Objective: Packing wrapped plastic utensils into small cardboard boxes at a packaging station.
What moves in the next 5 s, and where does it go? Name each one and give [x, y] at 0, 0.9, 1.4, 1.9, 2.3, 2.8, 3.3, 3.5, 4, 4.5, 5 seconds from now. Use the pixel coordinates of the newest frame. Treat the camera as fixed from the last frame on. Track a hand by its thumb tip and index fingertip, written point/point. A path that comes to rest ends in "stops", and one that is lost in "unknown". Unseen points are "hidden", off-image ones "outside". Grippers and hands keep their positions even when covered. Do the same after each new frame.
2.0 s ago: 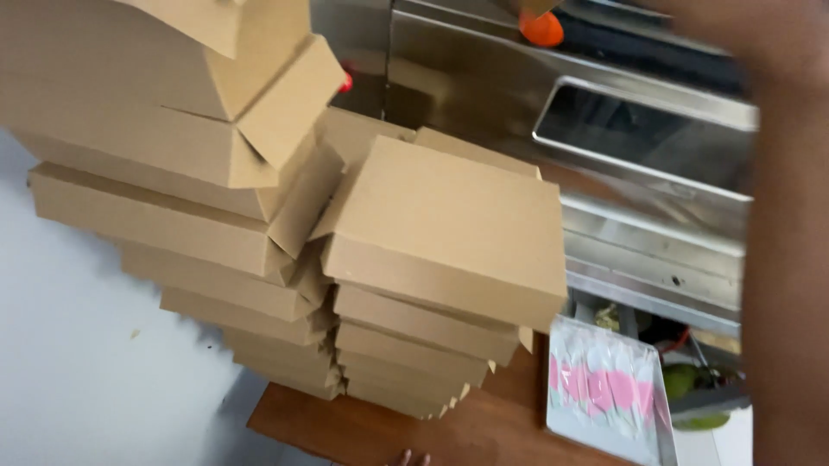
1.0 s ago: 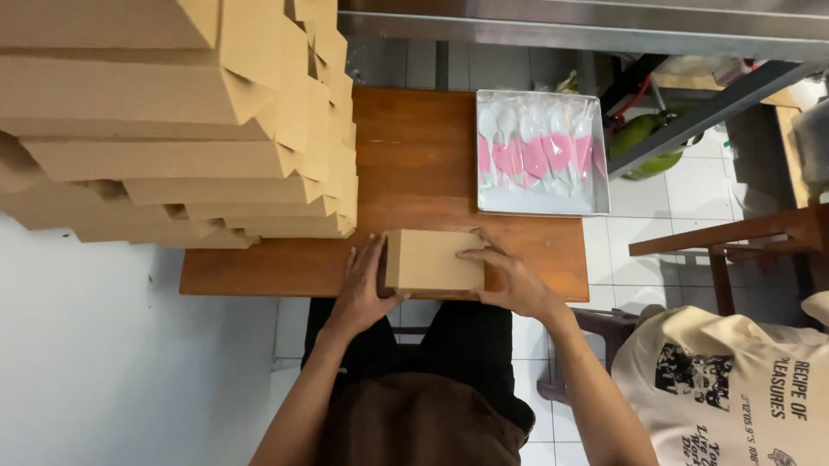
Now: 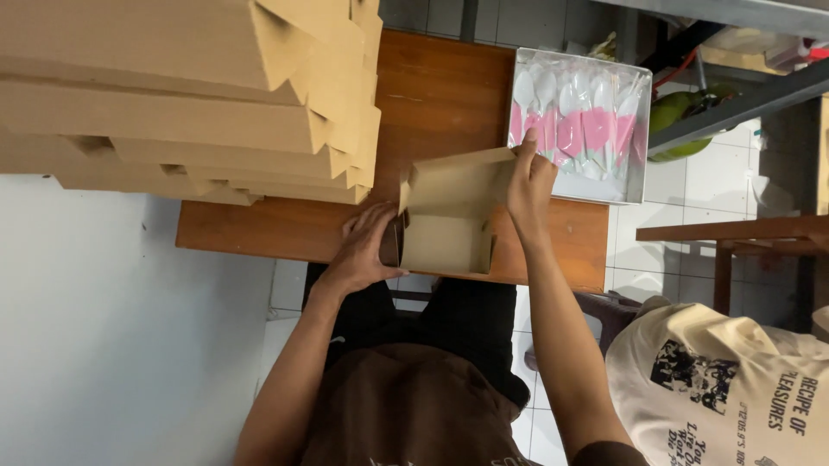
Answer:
wrapped plastic spoon with pink napkin: [623, 133] [622, 134] [647, 136] [665, 135] [597, 133] [509, 195] [447, 240] [433, 233] [433, 233] [427, 234] [440, 236]
right hand: [530, 139]/[507, 179] [602, 161]/[623, 152] [634, 167]/[647, 160] [649, 168]/[665, 164] [590, 169]/[600, 161] [524, 211]/[531, 205] [468, 257]/[471, 250] [454, 257]/[459, 248] [439, 256]/[446, 236] [438, 248]/[434, 241] [501, 251]/[511, 248]

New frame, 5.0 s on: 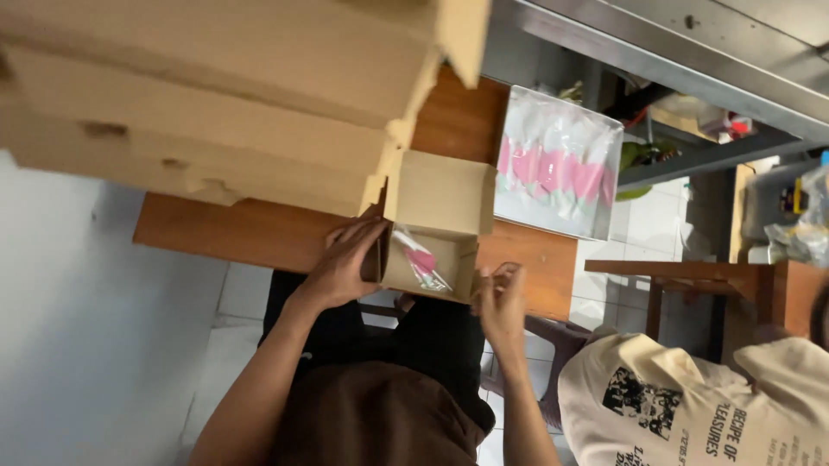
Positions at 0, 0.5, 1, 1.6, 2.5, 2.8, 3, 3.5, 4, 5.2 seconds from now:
small brown cardboard box: [437, 229] [436, 229] [436, 225] [441, 221] [434, 211] [434, 215] [434, 209] [441, 247] stops
left hand: [381, 285]/[386, 219] [385, 286]/[397, 221] [395, 282]/[418, 227] [403, 237]/[411, 231] [410, 222]/[407, 219] [418, 219]/[386, 199] [407, 218]/[390, 205] [402, 225]/[412, 214] [378, 240]/[399, 208] [395, 257]/[397, 215]
right hand: [486, 273]/[495, 271] [471, 264]/[472, 243] [471, 260]/[471, 248] [472, 256]/[469, 249] [469, 252]/[475, 235] [476, 248]/[480, 236] [474, 250]/[478, 237] [481, 254]/[513, 226] [489, 264]/[491, 234] [453, 300]/[477, 240]

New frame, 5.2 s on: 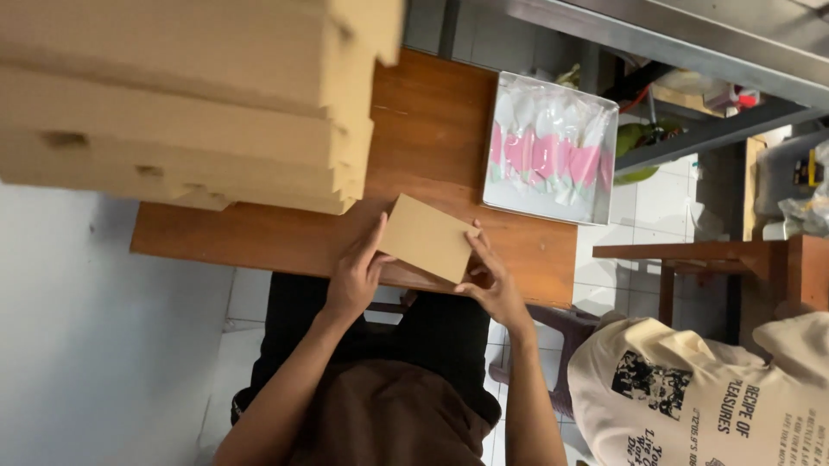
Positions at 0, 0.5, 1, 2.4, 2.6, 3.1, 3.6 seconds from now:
small brown cardboard box: [427, 241] [426, 234] [403, 243] [287, 233] stops
left hand: [387, 251]/[385, 209] [379, 247]/[390, 221] [356, 259]/[359, 252] [244, 265]/[225, 252] [244, 265]/[224, 253] [254, 269]/[216, 253] [315, 308]/[274, 290]
right hand: [449, 291]/[468, 230] [448, 281]/[465, 226] [428, 281]/[433, 231] [321, 271]/[331, 231] [317, 270]/[331, 229] [321, 289]/[345, 235] [410, 268]/[416, 244]

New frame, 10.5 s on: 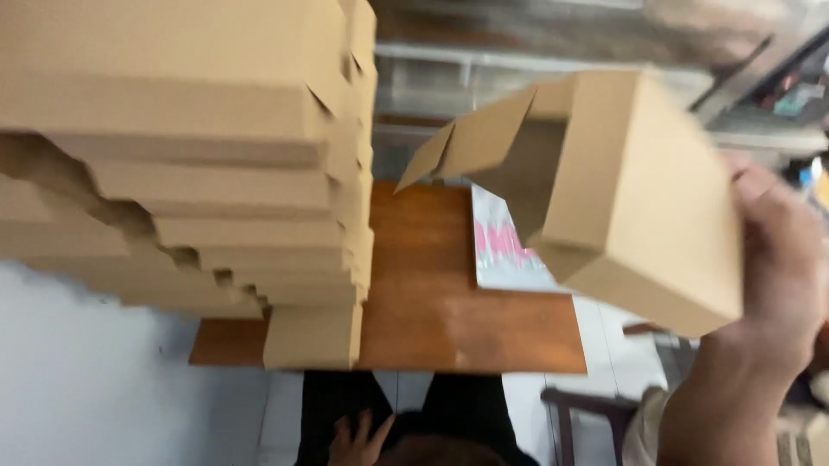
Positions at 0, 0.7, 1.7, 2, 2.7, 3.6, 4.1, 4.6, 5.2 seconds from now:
small brown cardboard box: [609, 194] [468, 347] [442, 324] [442, 327] [448, 320] [445, 310] [447, 307] [447, 308] [445, 315]
left hand: [403, 444]/[405, 416] [405, 407]/[385, 397] [403, 390]/[370, 362] [403, 395]/[386, 381] [409, 345]/[395, 328] [426, 310]/[400, 301] [419, 313]/[409, 294] [418, 313]/[401, 284] [420, 313]/[407, 284]
right hand: [741, 187]/[713, 179] [507, 316]/[493, 306] [498, 370]/[496, 369] [497, 391]/[496, 373] [504, 342]/[510, 320] [487, 320]/[485, 304] [484, 318]/[480, 306] [490, 319]/[483, 312] [490, 321]/[490, 292]

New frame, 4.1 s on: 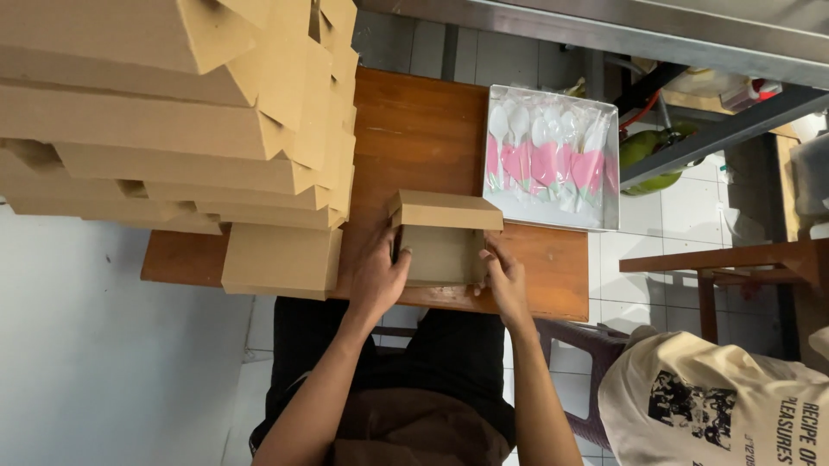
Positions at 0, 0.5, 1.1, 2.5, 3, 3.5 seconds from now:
small brown cardboard box: [443, 237] [444, 237] [440, 248] [454, 219] [443, 248] [439, 254]
left hand: [409, 244]/[399, 219] [408, 244]/[391, 207] [410, 244]/[398, 208] [404, 235]/[397, 213] [403, 241]/[386, 215] [366, 268]/[386, 235]
right hand: [485, 252]/[482, 238] [491, 253]/[483, 243] [492, 259]/[497, 224] [503, 204]/[501, 204] [492, 260]/[475, 233] [473, 335]/[464, 248]

